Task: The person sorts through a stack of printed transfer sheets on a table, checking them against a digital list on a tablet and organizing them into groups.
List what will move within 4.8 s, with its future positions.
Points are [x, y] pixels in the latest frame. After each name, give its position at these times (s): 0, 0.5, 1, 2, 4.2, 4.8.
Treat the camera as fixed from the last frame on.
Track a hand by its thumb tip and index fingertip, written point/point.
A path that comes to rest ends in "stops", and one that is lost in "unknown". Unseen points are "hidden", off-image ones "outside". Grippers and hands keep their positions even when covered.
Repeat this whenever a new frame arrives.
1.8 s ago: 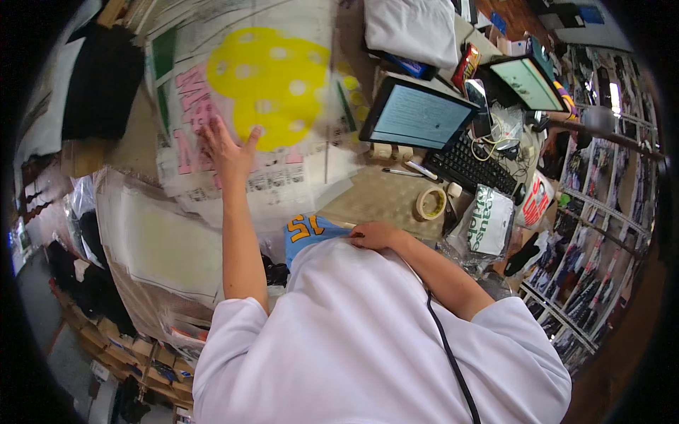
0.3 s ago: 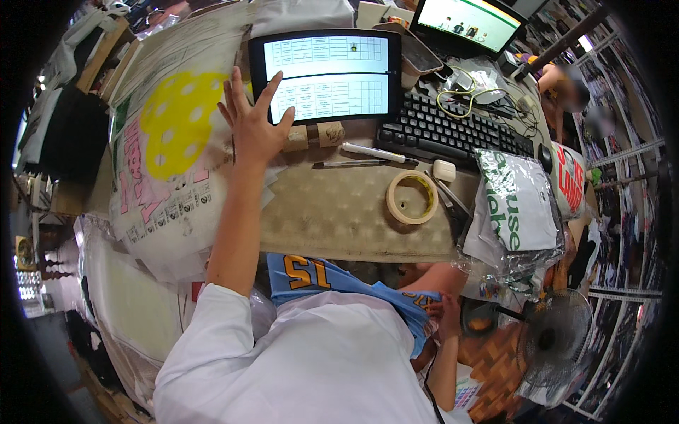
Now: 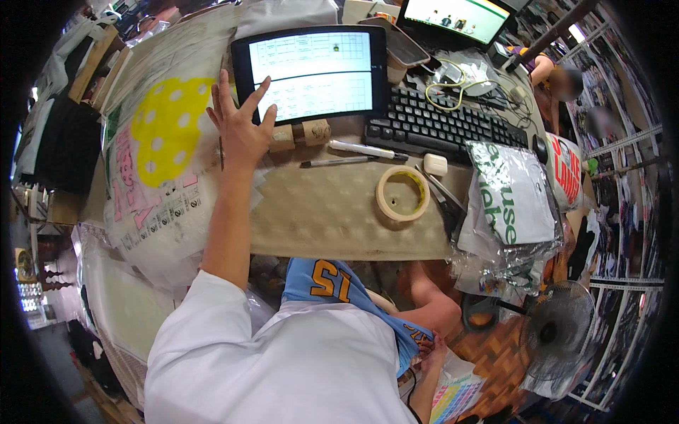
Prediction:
yellow pickleballs transfer sheet: [170, 129] [170, 129] [170, 129] [138, 115] hidden hidden
rainbow PICKLEBALL transfer sheet: [456, 396] [456, 396] [456, 396] hidden [441, 406] [434, 414]
left hand: [272, 110]/[268, 82] [348, 173]/[333, 139] [310, 198]/[292, 178] [119, 152]/[100, 145] [344, 326]/[372, 298] [471, 368]/[502, 346]
right hand: [439, 336]/[435, 333] [452, 314]/[443, 312] [441, 341]/[439, 336] [448, 350]/[447, 346] [417, 403]/[426, 408] outside

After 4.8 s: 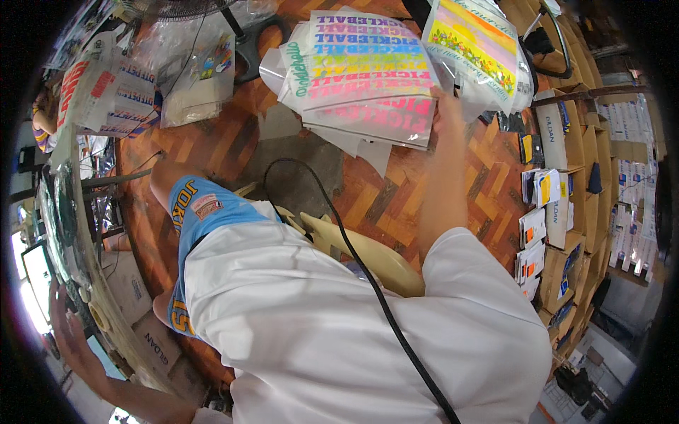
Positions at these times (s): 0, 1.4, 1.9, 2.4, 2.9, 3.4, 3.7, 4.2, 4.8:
rainbow PICKLEBALL transfer sheet: [371, 79] [420, 122] [247, 80] [148, 160] [158, 174] [188, 170] [177, 195] [168, 205] [188, 168]
green and pink pickleball transfer sheet: [295, 66] [295, 66] [295, 66] [334, 41] [329, 28] [156, 137] [169, 184] [164, 194] [167, 110]
This is my Olympics transfer sheet: hidden [366, 40] [366, 40] [366, 40] [366, 40] [366, 40] [342, 40] [341, 37] [111, 117]
left hand: [69, 314]/[54, 290] [72, 301]/[55, 268] [181, 146]/[148, 106] [122, 176]/[110, 170] [129, 155]/[113, 147] [153, 137]/[150, 133] [138, 188]/[132, 180] [121, 199]/[114, 194] [143, 115]/[139, 103]
right hand: [431, 89]/[427, 91] [478, 75]/[469, 72] [142, 59]/[144, 80] [346, 49]/[368, 47] [343, 52]/[351, 51] [167, 188]/[163, 153] [311, 51]/[316, 32] [342, 50]/[345, 48] [172, 108]/[159, 109]

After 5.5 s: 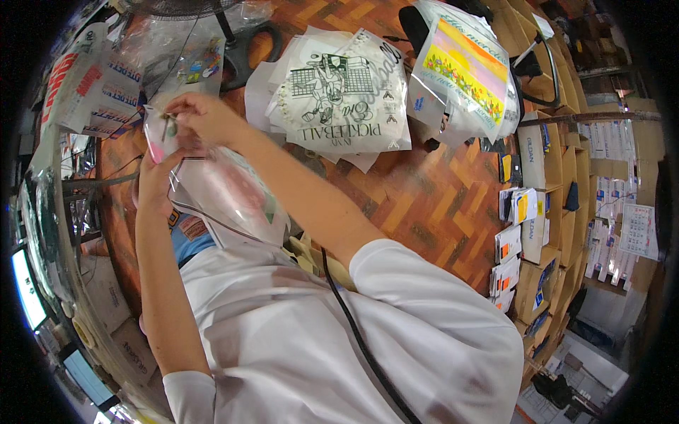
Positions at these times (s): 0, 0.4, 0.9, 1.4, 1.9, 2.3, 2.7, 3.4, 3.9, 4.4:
rainbow PICKLEBALL transfer sheet: [223, 191] [143, 188] [139, 197] [140, 187] [307, 24] [341, 100] [307, 93] stops
green and pink pickleball transfer sheet: [217, 180] [138, 174] [132, 184] [134, 170] hidden hidden hidden hidden hidden hidden
This is my Olympics transfer sheet: [228, 193] [154, 180] [149, 182] [146, 174] hidden hidden hidden hidden hidden hidden
black script Pickleball transfer sheet: [377, 83] [377, 88] [383, 66] [416, 36] [493, 39] [476, 99] [346, 111] [318, 113] [322, 75] [329, 69]
left hand: [176, 152]/[171, 139] [102, 205]/[97, 198] [96, 224]/[91, 217] [105, 197]/[97, 191] [359, 57]/[361, 45] [335, 168]/[339, 123] [190, 200]/[180, 174] [281, 143]/[270, 132] [277, 78]/[273, 76] [151, 175]/[148, 161]
right hand: [192, 107]/[183, 102] [403, 58]/[404, 60] [406, 37]/[406, 31] outside [537, 45]/[547, 26] [445, 67]/[447, 56] [360, 58]/[357, 57] [353, 74]/[366, 65] [364, 49]/[374, 44] [362, 36]/[366, 36]

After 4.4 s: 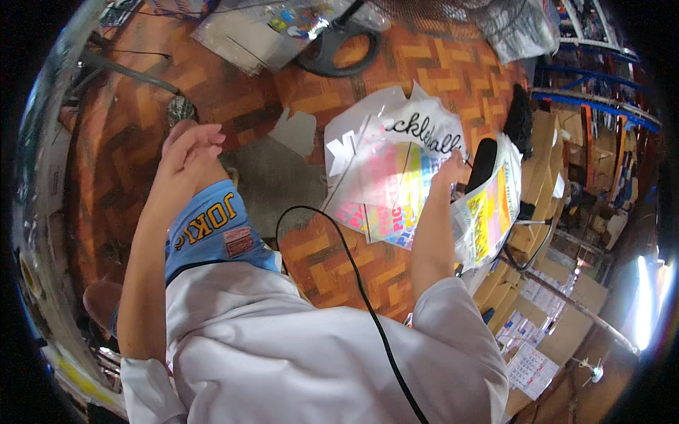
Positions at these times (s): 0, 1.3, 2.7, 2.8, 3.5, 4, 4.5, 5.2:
pink HOT MOM transfer sheet: hidden [91, 398] [91, 398] [91, 398] [91, 398] [91, 398] [91, 398] [79, 362]
black script Pickleball transfer sheet: [408, 143] [195, 395] outside stops
left hand: [216, 153]/[220, 130] outside [103, 374]/[111, 388] [102, 370]/[109, 385] unknown

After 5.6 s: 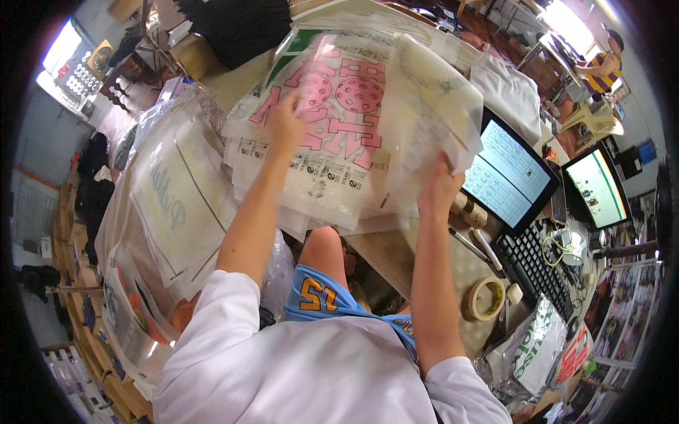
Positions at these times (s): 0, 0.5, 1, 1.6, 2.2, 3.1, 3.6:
yellow pickleballs transfer sheet: [437, 106] [427, 118] [425, 118] [425, 118] [430, 109] [418, 122] [416, 124]
pink HOT MOM transfer sheet: [331, 106] [322, 104] [323, 95] [242, 122] [97, 143] [169, 170] [167, 162]
floral racket transfer sheet: [424, 114] [415, 121] [414, 121] [410, 129] [417, 123] [405, 126] [404, 128]
left hand: [307, 113]/[301, 90] [275, 104]/[256, 103] [268, 89]/[258, 80] [176, 119]/[184, 119] [88, 155]/[84, 145] [174, 167]/[168, 155] [132, 163]/[122, 147]
right hand: [441, 152]/[445, 145] [430, 150]/[439, 137] [427, 146]/[434, 133] [427, 145]/[430, 138] [438, 145]/[444, 136] [426, 150]/[434, 137] [423, 146]/[434, 132]

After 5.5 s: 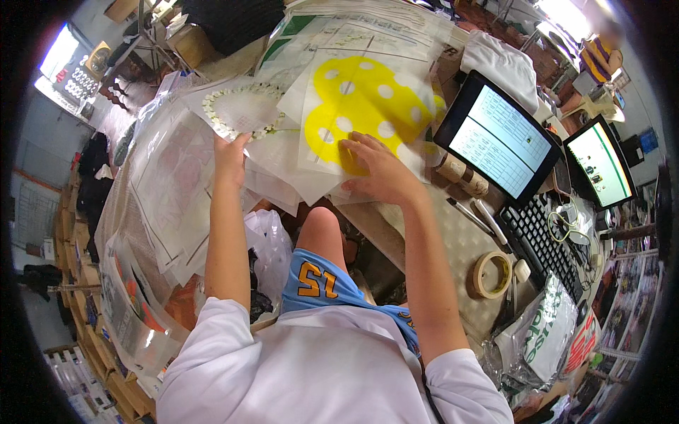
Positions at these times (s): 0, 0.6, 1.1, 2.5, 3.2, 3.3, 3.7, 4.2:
yellow pickleballs transfer sheet: [363, 112] [414, 84] [380, 96] [422, 75] [397, 76] [383, 74] [410, 77] hidden
floral racket transfer sheet: [260, 122] [308, 107] [301, 118] [412, 58] [383, 52] [362, 54] [387, 51] hidden
black size-label transfer sheet: [319, 112] [319, 112] hidden [320, 106] [324, 102] [318, 108] [322, 104] [412, 73]
left hand: [247, 129]/[229, 117] [268, 91]/[261, 79] [278, 105]/[259, 88] [286, 117]/[275, 102] [270, 109]/[257, 92] [267, 103]/[251, 84] [254, 111]/[241, 95] [430, 100]/[418, 63]
right hand: [346, 190]/[344, 146] [444, 115]/[442, 117] [358, 138]/[356, 123] [408, 139]/[416, 132] [390, 138]/[399, 127] [386, 137]/[394, 124] [404, 127]/[409, 113] [413, 126]/[414, 115]

